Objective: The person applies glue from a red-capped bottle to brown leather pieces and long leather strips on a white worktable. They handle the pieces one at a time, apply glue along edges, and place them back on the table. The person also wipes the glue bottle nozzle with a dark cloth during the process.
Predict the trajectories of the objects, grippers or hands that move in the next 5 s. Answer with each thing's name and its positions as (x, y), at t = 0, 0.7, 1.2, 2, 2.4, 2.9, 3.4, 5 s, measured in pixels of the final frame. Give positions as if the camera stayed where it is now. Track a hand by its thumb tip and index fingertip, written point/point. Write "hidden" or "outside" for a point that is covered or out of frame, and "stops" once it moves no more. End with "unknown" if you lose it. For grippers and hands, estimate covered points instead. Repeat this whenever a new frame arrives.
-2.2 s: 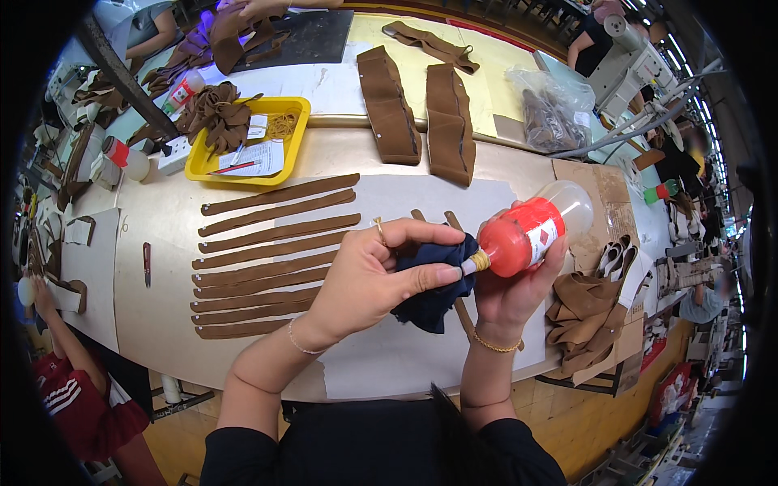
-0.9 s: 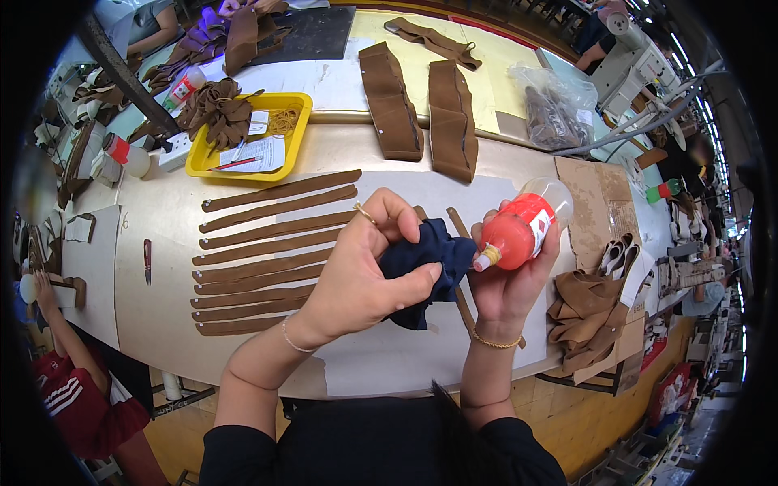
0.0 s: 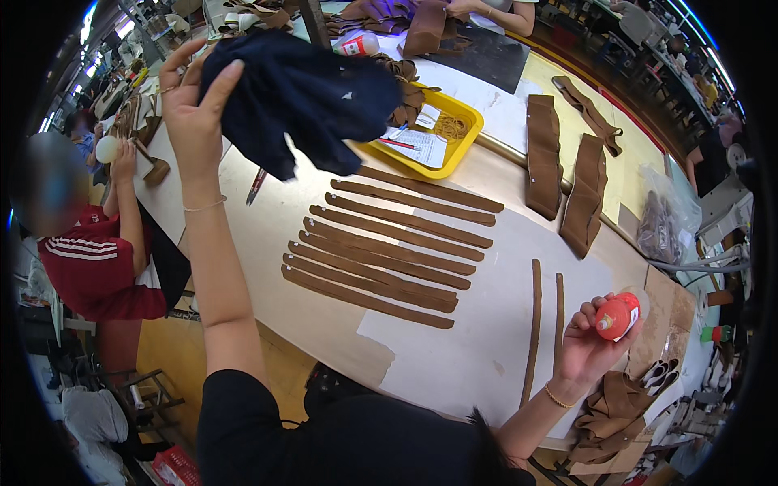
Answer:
red-capped glue bottle: (620, 313) (616, 325) (615, 338) (621, 371) (625, 362) (624, 358) (624, 356) (558, 221)
dark navy cloth: (298, 97) (297, 138) (311, 140) stops
long brown leather strip: (535, 332) (535, 332) (535, 332) (535, 332) (529, 336) (514, 337) (523, 362) (517, 319)
left hand: (235, 66)/(205, 42) (280, 105)/(277, 79) (313, 133)/(306, 118) (517, 362)/(540, 348) (495, 375)/(520, 360) (481, 440)/(510, 427) (520, 347)/(536, 313) (512, 296)/(517, 263)
right hand: (641, 318)/(615, 295) (637, 330)/(615, 308) (632, 345)/(616, 324) (634, 381)/(622, 360) (639, 376)/(628, 348) (639, 369)/(628, 346) (638, 366)/(626, 342) (532, 231)/(546, 219)

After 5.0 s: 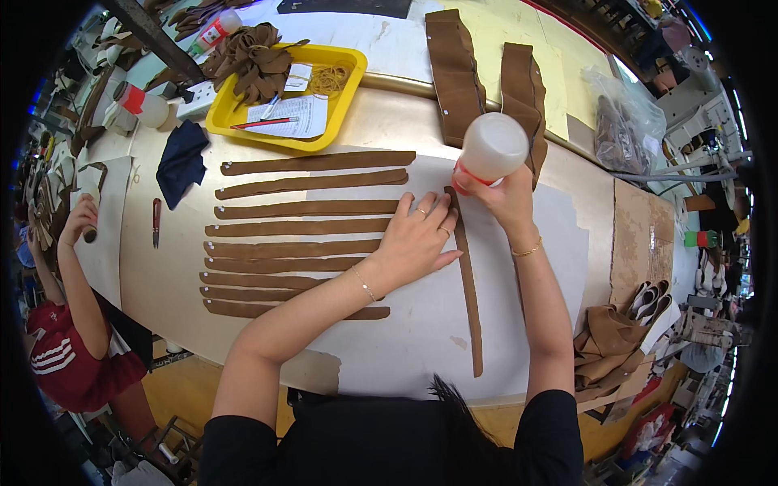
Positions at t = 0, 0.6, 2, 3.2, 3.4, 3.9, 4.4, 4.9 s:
red-capped glue bottle: (490, 154) (482, 151) (491, 154) (483, 135) (480, 139) (488, 179) (494, 212) (500, 241)
right hand: (457, 175)/(474, 153) (447, 174)/(466, 148) (461, 169)/(478, 153) (464, 136)/(478, 127) (461, 142)/(475, 132) (466, 187)/(479, 170) (473, 224)/(483, 202) (493, 246)/(489, 228)

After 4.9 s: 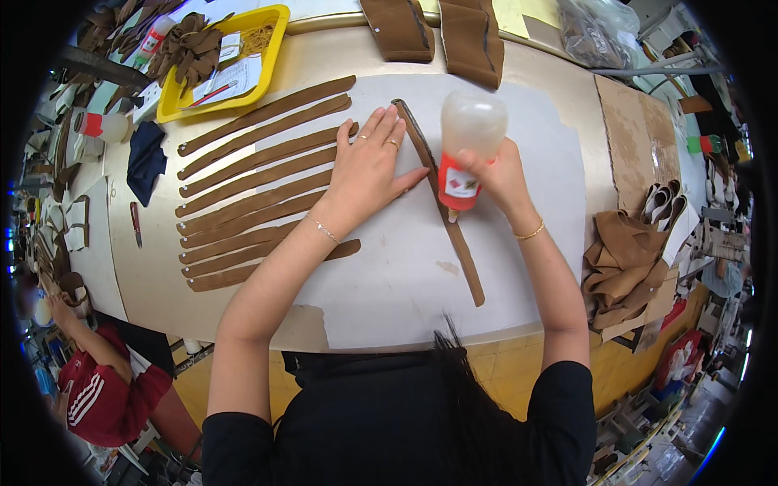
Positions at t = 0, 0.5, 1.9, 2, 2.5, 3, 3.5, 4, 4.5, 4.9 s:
red-capped glue bottle: (468, 148) (471, 134) (494, 219) (497, 222) (503, 216) (508, 246) (528, 282) (552, 291) (616, 280) (597, 240)
left hand: (417, 170)/(401, 122) (444, 275)/(452, 238) (440, 269)/(449, 235) (441, 272)/(450, 238) (443, 301)/(460, 276) (443, 301)/(460, 276) (444, 299)/(462, 281) (444, 298)/(460, 278) (393, 165)/(387, 138) (389, 114)/(382, 94)
right hand: (457, 152)/(455, 139) (451, 143)/(458, 128) (471, 240)/(482, 206) (481, 236)/(486, 209) (482, 232)/(488, 208) (485, 269)/(493, 237) (509, 299)/(524, 262) (572, 307)/(550, 268) (641, 288)/(611, 261) (624, 242)/(589, 220)

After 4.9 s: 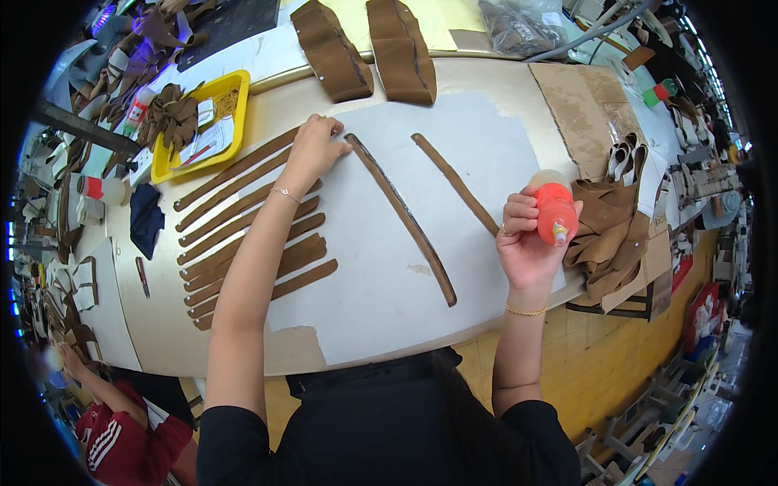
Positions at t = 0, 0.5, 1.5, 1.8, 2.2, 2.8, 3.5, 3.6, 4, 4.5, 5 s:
red-capped glue bottle: (553, 208) (549, 205) (552, 206) (549, 201) (541, 185) (467, 143) (474, 113) (475, 121) (459, 137) (443, 144) (432, 161)
dark navy cloth: (146, 217) (146, 217) (146, 217) (146, 217) (146, 217) (135, 216) (276, 212) (330, 221) (373, 238) (363, 250) (359, 267)
long brown leather strip: (407, 216) (406, 216) (386, 141) (358, 103) stops
left hand: (346, 148)/(338, 132) (349, 145)/(342, 135) (350, 64)/(343, 46) (322, 28)/(314, 13) (249, 55)/(248, 58) (119, 207)/(120, 201) (256, 145)/(284, 129) (311, 166)/(336, 153) (358, 198)/(383, 189) (359, 228)/(369, 223) (347, 241)/(365, 232)
right hand: (584, 202)/(537, 190) (579, 201)/(532, 190) (581, 202)/(537, 190) (576, 197)/(534, 186) (563, 177)/(521, 169) (494, 124)/(439, 132) (518, 89)/(438, 94) (524, 95)/(441, 98) (514, 117)/(440, 118) (496, 121)/(424, 120) (486, 140)/(413, 141)

